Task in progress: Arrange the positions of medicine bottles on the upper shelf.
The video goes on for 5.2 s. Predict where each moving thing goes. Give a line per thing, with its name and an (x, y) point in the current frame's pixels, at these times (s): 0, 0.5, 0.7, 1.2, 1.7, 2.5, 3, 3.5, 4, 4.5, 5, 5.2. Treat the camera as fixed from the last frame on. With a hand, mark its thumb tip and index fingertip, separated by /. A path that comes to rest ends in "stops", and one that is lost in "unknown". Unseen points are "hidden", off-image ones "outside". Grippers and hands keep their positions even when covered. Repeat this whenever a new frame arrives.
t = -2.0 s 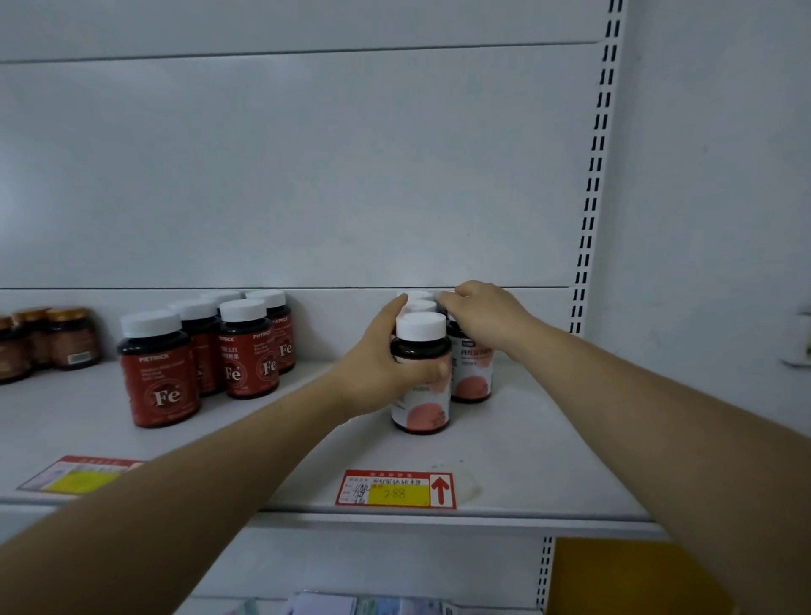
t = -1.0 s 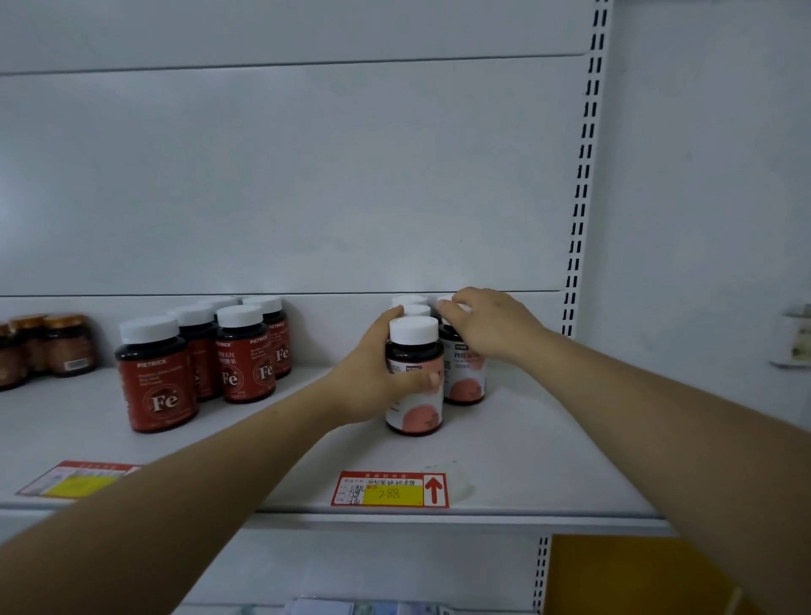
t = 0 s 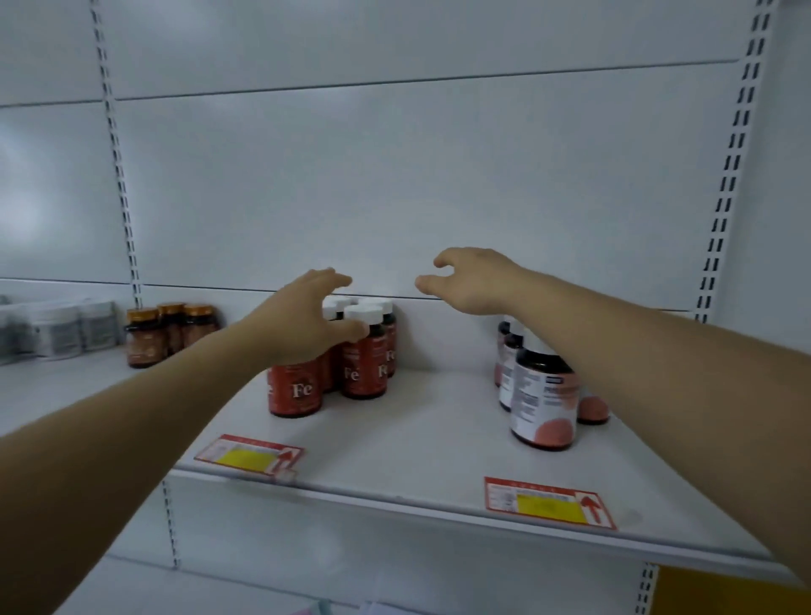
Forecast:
red Fe bottle with white cap: (294, 378) (293, 364) (295, 364) (301, 363) (291, 350) (291, 350) (291, 350) (291, 350) (291, 350) (291, 350) hidden hidden
red Fe bottle with white cap: (364, 354) (377, 358) (382, 359) (388, 358) (401, 347) (401, 347) (401, 347) (401, 347) (401, 347) (401, 347) hidden hidden
left hand: (369, 321)/(354, 270) (312, 365)/(320, 309) (313, 360)/(322, 308) (323, 361)/(324, 309) (293, 349)/(291, 302) (118, 343)/(141, 314) (125, 339)/(130, 290) (144, 340)/(163, 314) (152, 346)/(168, 317) (90, 312)/(105, 277) outside/(3, 291) outside/(15, 295)
right hand: (416, 276)/(434, 256) (349, 305)/(359, 322) (348, 306)/(359, 328) (347, 302)/(358, 328) (313, 273)/(337, 287) (167, 329)/(199, 312) (186, 328)/(208, 304) (196, 325)/(206, 308) (193, 324)/(204, 305) (144, 281)/(178, 261) (40, 323)/(91, 282) (28, 336)/(89, 292)

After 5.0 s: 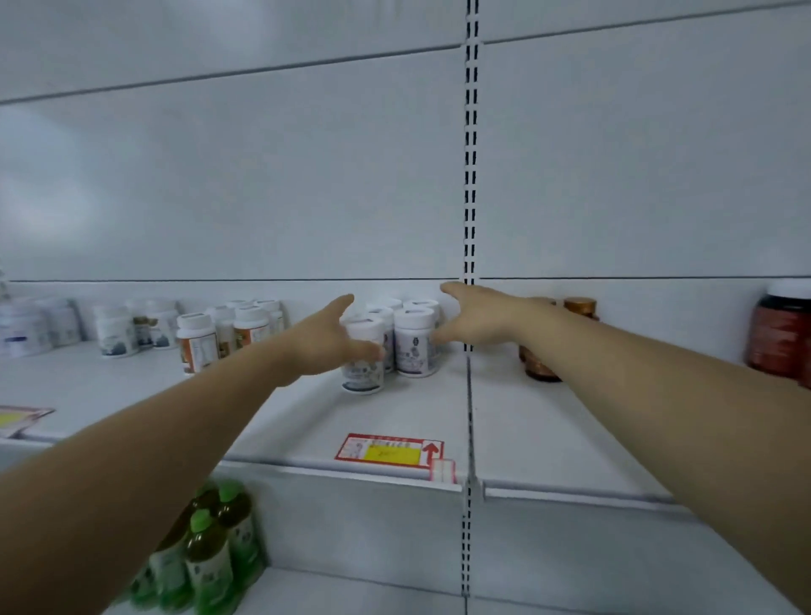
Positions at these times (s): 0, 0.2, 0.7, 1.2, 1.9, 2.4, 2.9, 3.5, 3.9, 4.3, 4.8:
left hand: (383, 353)/(355, 296) (376, 360)/(355, 301) (376, 375)/(382, 322) (356, 341)/(340, 297) (188, 349)/(189, 291) (191, 354)/(213, 309) (195, 353)/(213, 305) (178, 330)/(190, 285) (80, 338)/(92, 294) (97, 349)/(108, 295) (114, 345)/(131, 299)
right hand: (430, 334)/(442, 279) (408, 350)/(432, 292) (394, 344)/(414, 310) (398, 297)/(412, 268) (223, 312)/(252, 283) (236, 325)/(261, 310) (239, 324)/(257, 315) (218, 294)/(247, 271) (130, 301)/(166, 275) (132, 331)/(159, 300) (154, 320)/(167, 300)

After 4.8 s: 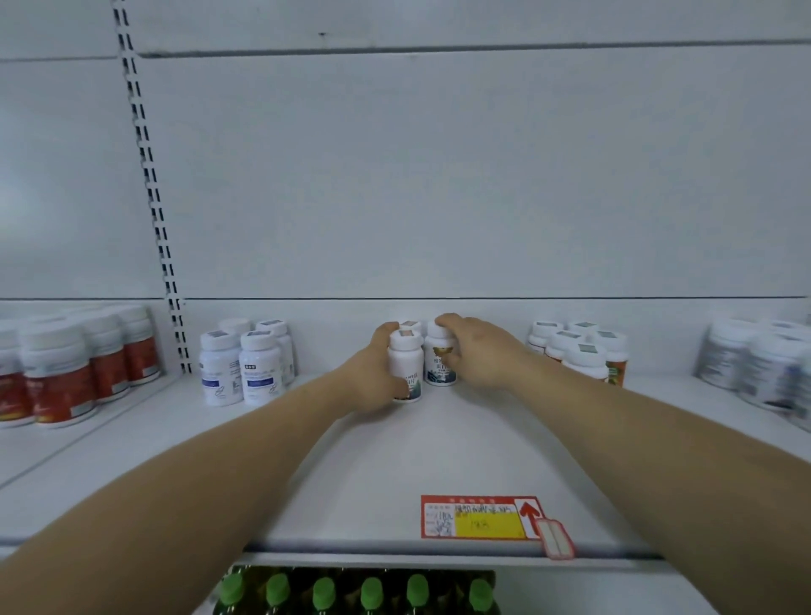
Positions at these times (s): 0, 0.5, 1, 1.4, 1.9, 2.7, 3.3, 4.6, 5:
white bottle with teal mountain label: (405, 366) (398, 351) (398, 351) (398, 351) (398, 351) hidden hidden hidden hidden
left hand: (407, 386)/(393, 324) (315, 357)/(310, 303) (213, 377)/(197, 307) (222, 388)/(223, 314) (232, 379)/(221, 315) (108, 356)/(123, 303) (10, 372)/(37, 302) outside outside
right hand: (446, 352)/(439, 324) (356, 314)/(365, 282) (248, 318)/(268, 302) (255, 326)/(271, 332) (251, 334)/(272, 334) (154, 306)/(193, 287) (53, 311)/(49, 335) outside outside

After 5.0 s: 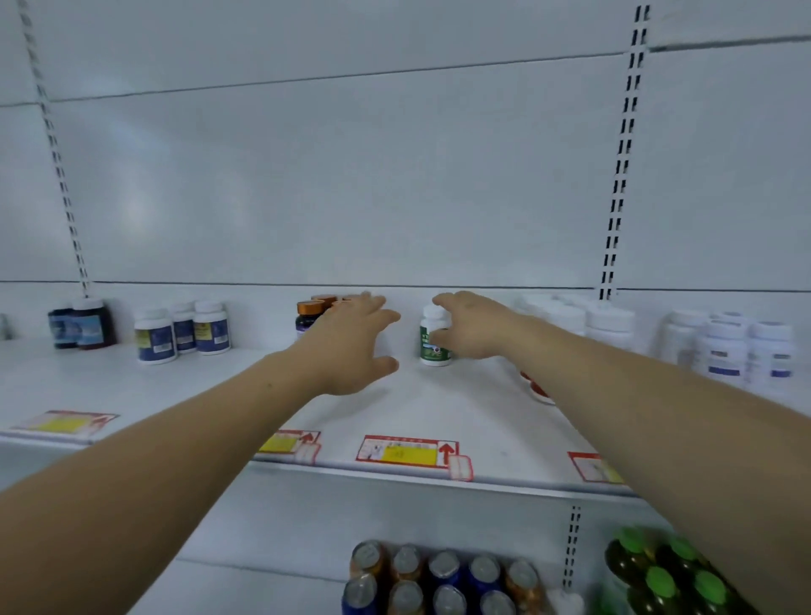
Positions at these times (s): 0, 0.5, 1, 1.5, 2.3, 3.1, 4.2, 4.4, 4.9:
purple bottle with orange cap: (309, 318) (309, 318) (309, 318) (313, 336) (313, 325) stops
left hand: (400, 354)/(399, 301) (360, 341)/(349, 296) (333, 320)/(318, 272) (316, 340)/(323, 297) (280, 340)/(277, 303) (136, 342)/(134, 302) (155, 340)/(165, 310) (120, 327)/(133, 291) (2, 340)/(20, 306)
right hand: (429, 331)/(435, 297) (421, 341)/(431, 301) (401, 315)/(417, 278) (342, 294)/(346, 311) (305, 279)/(326, 270) (186, 326)/(213, 292) (189, 308)/(212, 295) (151, 278)/(180, 259) (53, 314)/(91, 285)

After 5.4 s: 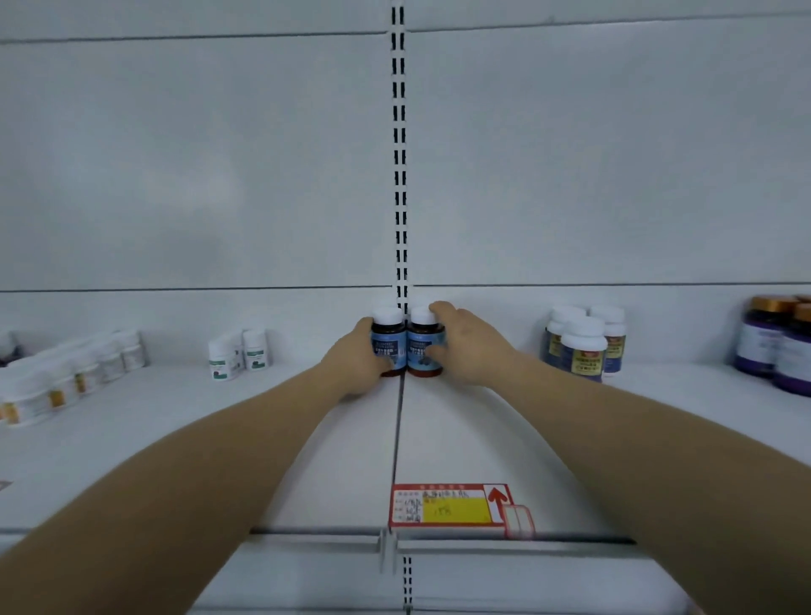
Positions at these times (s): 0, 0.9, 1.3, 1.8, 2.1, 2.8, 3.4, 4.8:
small white bottle with green label: (223, 360) (223, 360) (223, 360) (220, 358) (240, 356) (260, 357) stops
small white bottle with green label: (256, 349) (256, 349) (256, 349) (254, 347) (272, 347) (295, 345) hidden (239, 343)
small white bottle with yellow label: outside outside outside outside outside outside outside (31, 396)
left hand: (393, 358)/(380, 326) (320, 364)/(309, 314) (190, 376)/(181, 327) (221, 373)/(215, 325) (238, 370)/(251, 335) (265, 366)/(259, 329) (75, 349)/(85, 307) (30, 414)/(79, 348)
right hand: (429, 346)/(432, 309) (353, 316)/(370, 277) (231, 351)/(259, 310) (245, 356)/(258, 321) (271, 350)/(279, 329) (290, 338)/(302, 314) (133, 326)/(165, 286) (91, 337)/(116, 329)

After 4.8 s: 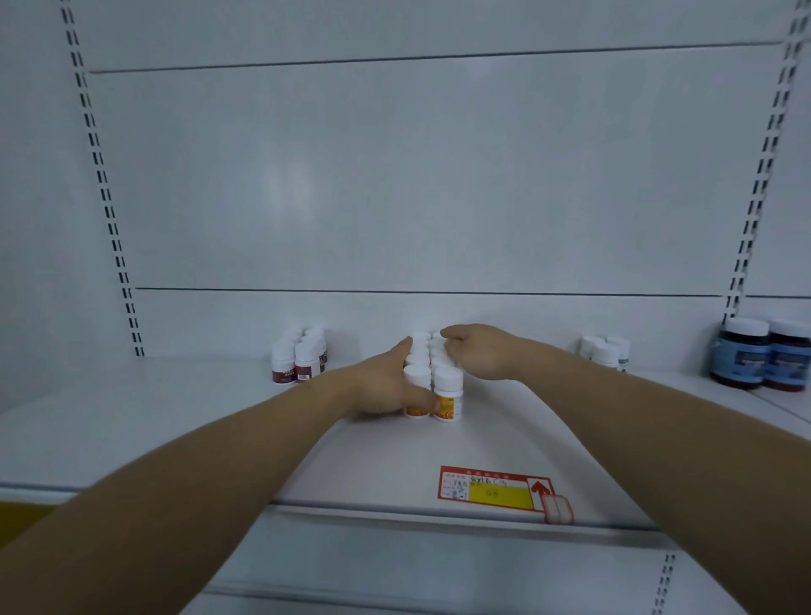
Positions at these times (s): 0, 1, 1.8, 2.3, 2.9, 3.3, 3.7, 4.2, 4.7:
left hand: (437, 412)/(428, 349) (447, 381)/(427, 338) (441, 388)/(429, 335) (431, 389)/(431, 342) (414, 344)/(429, 337) (415, 341)/(430, 338) (420, 341)/(426, 332) (418, 338)/(427, 325) (409, 343)/(421, 336)
right hand: (452, 339)/(444, 332) (450, 339)/(453, 354) (451, 346)/(448, 347) (451, 353)/(449, 368) (456, 333)/(445, 334) (453, 335)/(440, 334) (450, 331)/(439, 336) (451, 329)/(442, 332) (458, 336)/(459, 347)

